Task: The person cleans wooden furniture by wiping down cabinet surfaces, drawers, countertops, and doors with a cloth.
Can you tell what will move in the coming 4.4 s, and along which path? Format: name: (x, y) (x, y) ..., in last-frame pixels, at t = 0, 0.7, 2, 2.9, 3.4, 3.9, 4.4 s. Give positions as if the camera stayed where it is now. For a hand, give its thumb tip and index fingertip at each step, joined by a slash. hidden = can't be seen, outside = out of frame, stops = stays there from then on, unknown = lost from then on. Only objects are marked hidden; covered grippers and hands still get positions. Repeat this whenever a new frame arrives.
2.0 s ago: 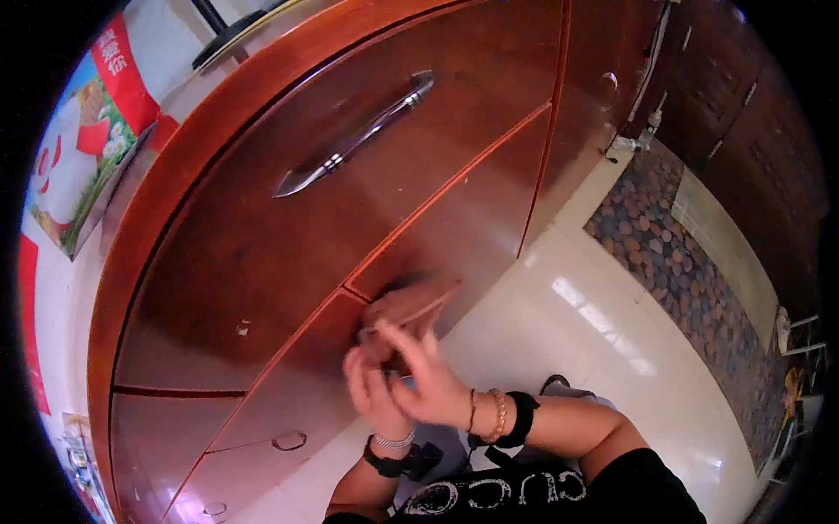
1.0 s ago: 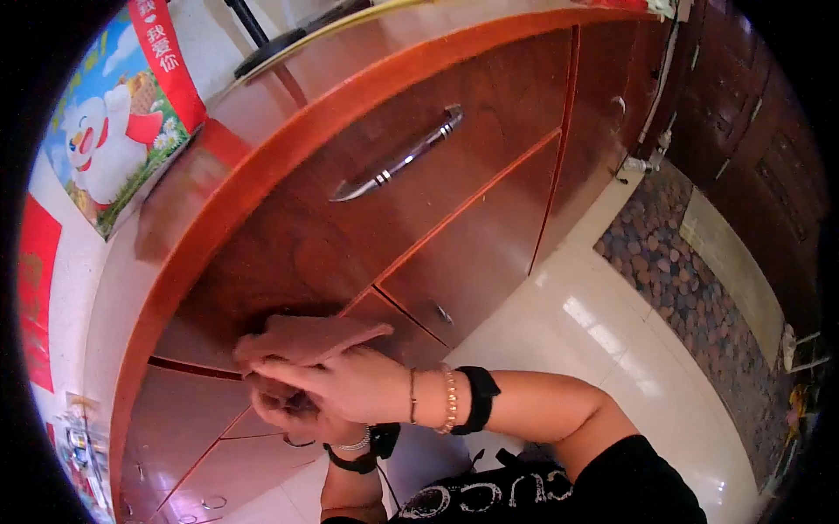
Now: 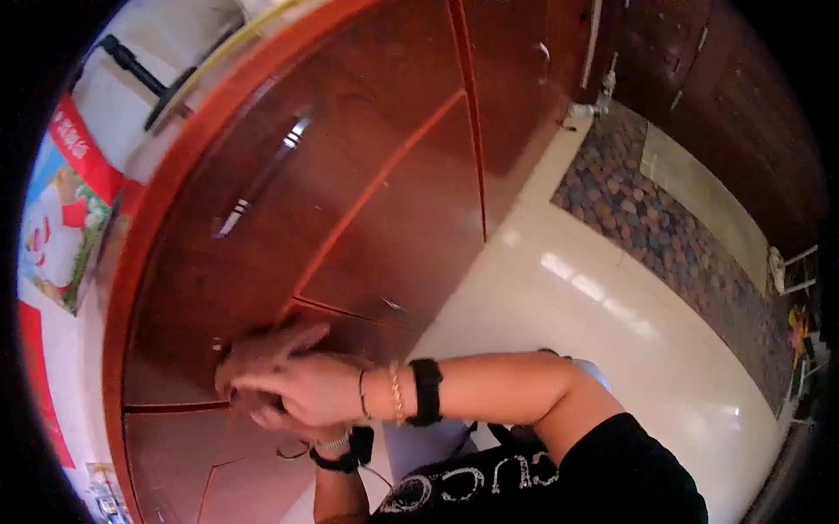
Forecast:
brown cleaning cloth: (262, 356) (465, 133) (485, 156) (487, 200) (487, 217) (490, 234) (490, 216)
left hand: (287, 384)/(265, 374) (438, 188)/(437, 153) (483, 190)/(482, 177) (470, 227)/(472, 220) (471, 231)/(477, 235) (465, 240)/(465, 247) (484, 229)/(479, 225)
right hand: (270, 414)/(244, 383) (465, 158)/(472, 113) (483, 188)/(484, 160) (479, 212)/(476, 196) (481, 224)/(475, 213) (485, 222)/(482, 219) (487, 212)/(485, 218)

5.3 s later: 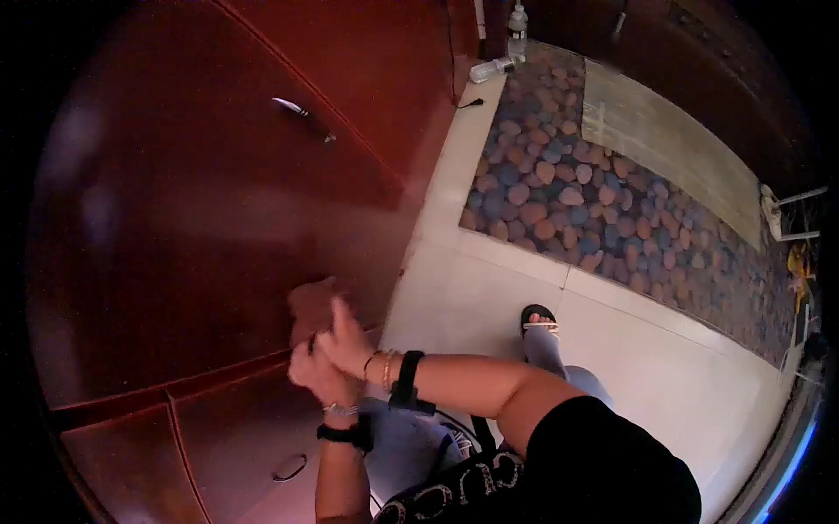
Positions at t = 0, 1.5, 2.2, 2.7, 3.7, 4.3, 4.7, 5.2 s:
brown cleaning cloth: (316, 309) (92, 310) (131, 185) outside (285, 81) (345, 135) (363, 214) (349, 309)
left hand: (333, 342)/(323, 339) (146, 418)/(126, 410) (164, 277)/(123, 251) (246, 31)/(203, 12) (290, 144)/(248, 117) (351, 185)/(313, 148) (366, 249)/(350, 220) (343, 342)/(339, 339)
right hand: (319, 328)/(329, 295) (100, 360)/(71, 337) (123, 263)/(93, 232) (209, 24)/outside (282, 117)/(278, 96) (340, 159)/(329, 141) (352, 225)/(352, 215) (339, 322)/(340, 320)

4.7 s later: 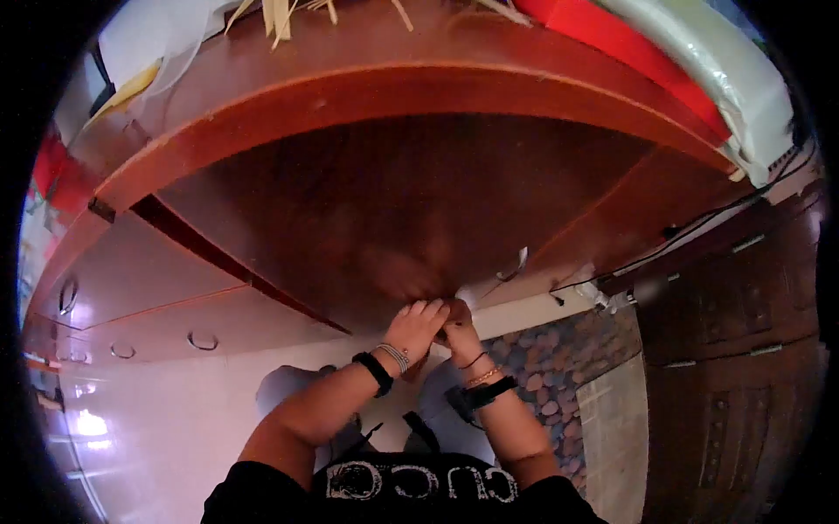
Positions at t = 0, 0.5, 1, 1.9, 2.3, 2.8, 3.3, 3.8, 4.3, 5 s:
brown cleaning cloth: (452, 314) (369, 328) (300, 258) (453, 318) (436, 327) (425, 327) (536, 271) (559, 193) (545, 113) (637, 111)
left hand: (430, 331)/(444, 308) (340, 335)/(339, 329) (228, 314)/(176, 265) (436, 343)/(451, 319) (418, 346)/(430, 327) (389, 350)/(397, 337) (490, 324)/(510, 292) (455, 284)/(466, 227) (463, 208)/(493, 53) (506, 183)/(525, 86)
right hand: (441, 311)/(444, 300) (359, 331)/(358, 327) (313, 377)/(293, 296) (451, 301)/(447, 300) (416, 322)/(416, 319) (412, 326)/(416, 329) (544, 267)/(551, 260) (530, 215)/(550, 172) (610, 142)/(645, 89) (617, 157)/(644, 112)

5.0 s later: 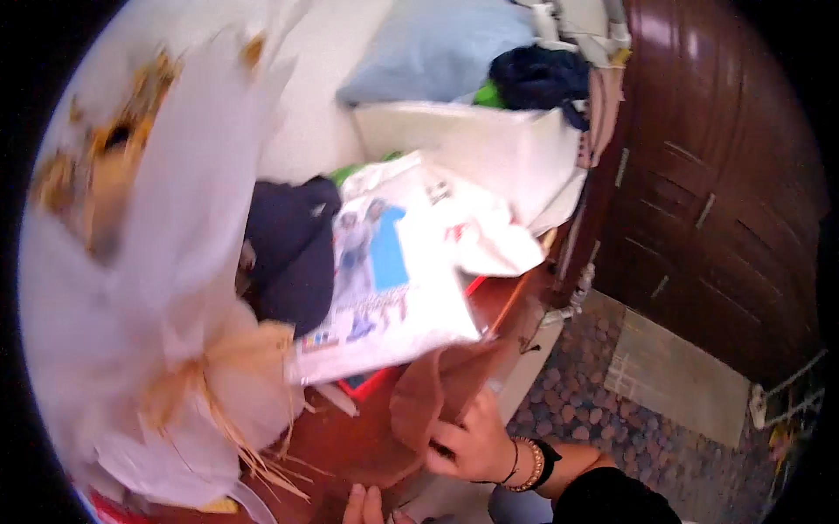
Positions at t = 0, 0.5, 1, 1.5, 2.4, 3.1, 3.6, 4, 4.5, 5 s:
brown cleaning cloth: (419, 406) (422, 424) (698, 468) hidden hidden hidden hidden outside hidden hidden
left hand: (392, 510)/(374, 489) (412, 507)/(385, 465) (660, 489)/(643, 464) unknown
right hand: (424, 446)/(419, 421) (458, 446)/(443, 424) (703, 425)/(684, 412) unknown

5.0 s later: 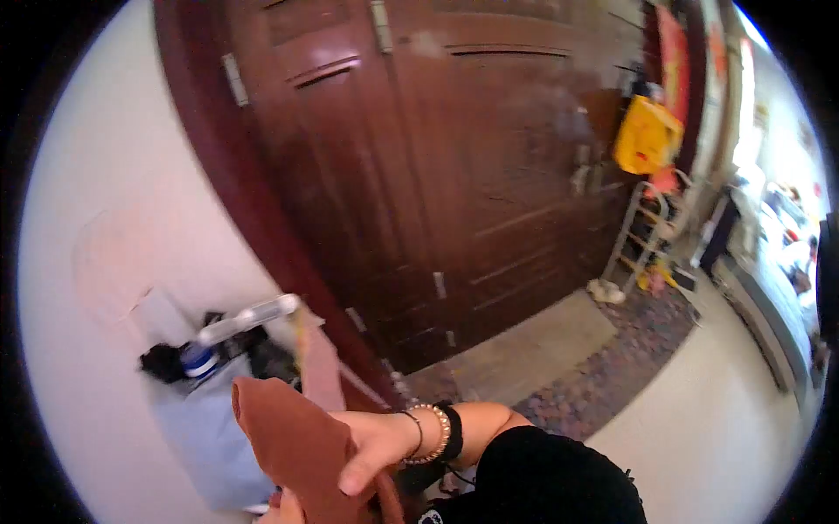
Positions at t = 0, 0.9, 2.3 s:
brown cleaning cloth: (304, 452) (582, 273) (519, 144)
left hand: outside/(297, 493) (575, 294)/(567, 284) (482, 159)/(488, 151)
right hand: (367, 494)/(267, 444) (585, 261)/(593, 263) (520, 145)/(521, 139)

